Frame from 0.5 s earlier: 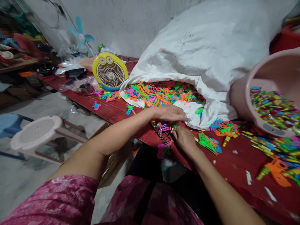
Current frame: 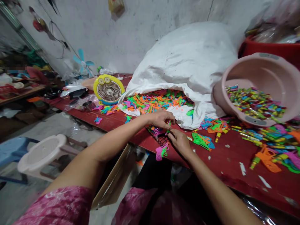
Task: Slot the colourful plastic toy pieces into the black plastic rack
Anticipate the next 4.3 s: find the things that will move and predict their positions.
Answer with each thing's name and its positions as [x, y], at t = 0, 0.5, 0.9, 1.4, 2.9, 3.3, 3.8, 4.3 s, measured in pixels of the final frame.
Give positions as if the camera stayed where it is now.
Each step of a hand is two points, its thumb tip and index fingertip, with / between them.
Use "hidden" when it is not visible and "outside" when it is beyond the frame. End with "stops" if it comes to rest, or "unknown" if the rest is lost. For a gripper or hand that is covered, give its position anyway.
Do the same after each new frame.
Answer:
black plastic rack with colourful pieces: [158, 133] [157, 127] [155, 128] [153, 126] [147, 118] stops
pink and green plastic toy piece: [161, 152] [161, 152] [160, 154] [159, 152] [176, 139] stops
bunch of green and blue toy pieces: [202, 141] [202, 141] [202, 141] [202, 141] [214, 139] stops
left hand: [170, 129]/[173, 126] [143, 128]/[144, 126] [156, 137]/[151, 136] [151, 132]/[151, 127] [140, 134]/[140, 133] stops
right hand: [169, 133]/[167, 132] [168, 134]/[167, 136] [165, 143]/[166, 143] [163, 146]/[161, 146] [192, 136]/[194, 137] [181, 134]/[180, 134] [177, 136]/[177, 137] [178, 134]/[178, 135]

